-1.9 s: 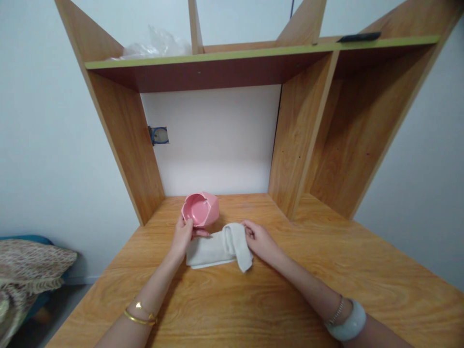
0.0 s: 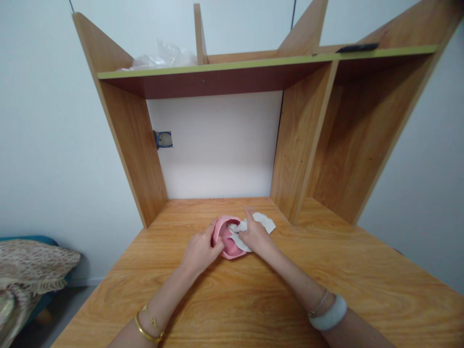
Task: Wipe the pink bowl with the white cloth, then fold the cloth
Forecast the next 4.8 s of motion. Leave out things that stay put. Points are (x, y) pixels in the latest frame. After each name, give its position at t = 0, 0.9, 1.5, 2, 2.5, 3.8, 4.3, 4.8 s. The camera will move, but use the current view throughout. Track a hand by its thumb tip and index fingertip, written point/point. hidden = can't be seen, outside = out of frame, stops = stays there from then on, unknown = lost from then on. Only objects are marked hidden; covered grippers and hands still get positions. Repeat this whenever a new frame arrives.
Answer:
pink faceted bowl: (229, 238) (226, 228) (228, 242) (226, 223) (230, 236) (228, 228) (228, 240) (226, 224)
white cloth: (250, 229) (247, 234) (246, 231) (242, 233) (245, 231) (245, 233) (242, 233) (241, 236)
left hand: (219, 241)/(217, 222) (233, 243)/(218, 219) (226, 246)/(214, 215) (233, 240)/(211, 215) (229, 246)/(217, 219) (230, 243)/(216, 213) (223, 240)/(212, 212) (231, 240)/(209, 212)
right hand: (241, 233)/(245, 211) (236, 229)/(248, 210) (239, 233)/(241, 204) (237, 225)/(245, 208) (240, 226)/(249, 200) (239, 227)/(248, 204) (241, 233)/(235, 210) (236, 226)/(243, 207)

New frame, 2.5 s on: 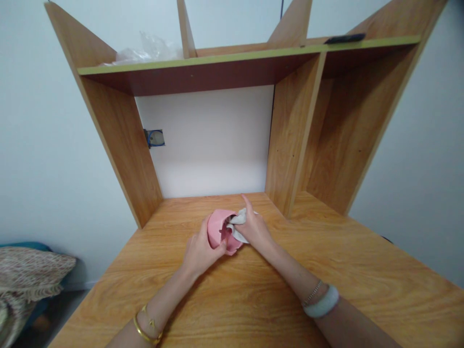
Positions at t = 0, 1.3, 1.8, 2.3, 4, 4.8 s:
pink faceted bowl: (225, 232) (223, 224) (222, 237) (220, 221) (220, 222) (220, 238)
left hand: (224, 242)/(211, 216) (224, 240)/(210, 210) (218, 236)/(207, 209) (225, 236)/(203, 209) (225, 236)/(206, 210) (215, 241)/(209, 210)
right hand: (235, 222)/(244, 196) (234, 224)/(243, 200) (236, 229)/(230, 206) (231, 222)/(237, 203) (229, 226)/(233, 212) (233, 227)/(231, 204)

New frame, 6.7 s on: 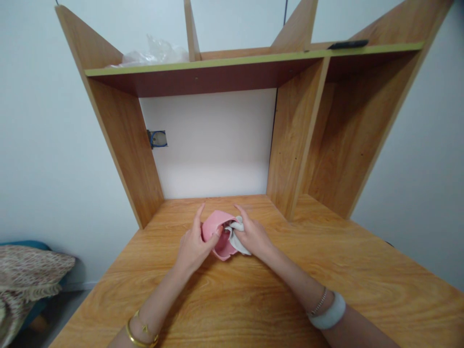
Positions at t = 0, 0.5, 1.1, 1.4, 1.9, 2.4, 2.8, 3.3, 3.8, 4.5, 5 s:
pink faceted bowl: (220, 235) (222, 221) (227, 241) (225, 240) (215, 225) (206, 215) (216, 218) (235, 216) (269, 215) (273, 216) (275, 215)
white cloth: (238, 237) (238, 237) (239, 231) (233, 225) (247, 229) (220, 256) stops
left hand: (217, 231)/(202, 207) (229, 238)/(208, 212) (224, 248)/(218, 219) (218, 237)/(218, 223) (208, 222)/(206, 222) (200, 216)/(199, 218) (211, 222)/(203, 212) (218, 233)/(214, 216) (216, 237)/(222, 234) (207, 235)/(219, 230) (202, 236)/(212, 231)
right hand: (236, 228)/(234, 206) (233, 226)/(235, 208) (235, 226)/(239, 201) (237, 223)/(239, 199) (251, 224)/(252, 217) (223, 241)/(224, 242) (232, 216)/(227, 210) (251, 214)/(243, 203) (282, 212)/(278, 208) (281, 208)/(282, 206) (233, 249)/(231, 249)

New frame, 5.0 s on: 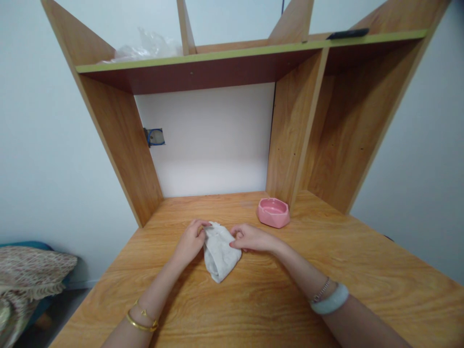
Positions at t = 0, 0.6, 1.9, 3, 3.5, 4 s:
white cloth: (221, 251) (235, 235) (226, 239) (229, 241) (242, 249) (234, 251)
left hand: (201, 234)/(212, 228) (202, 236)/(204, 233) (206, 242)/(218, 239) (188, 233)/(186, 234) (215, 246)/(212, 249) (206, 230)/(204, 248)
right hand: (232, 246)/(230, 246) (250, 216)/(249, 216) (254, 221)/(253, 223) (265, 224)/(267, 225) (246, 218)/(244, 215) (209, 254)/(207, 255)

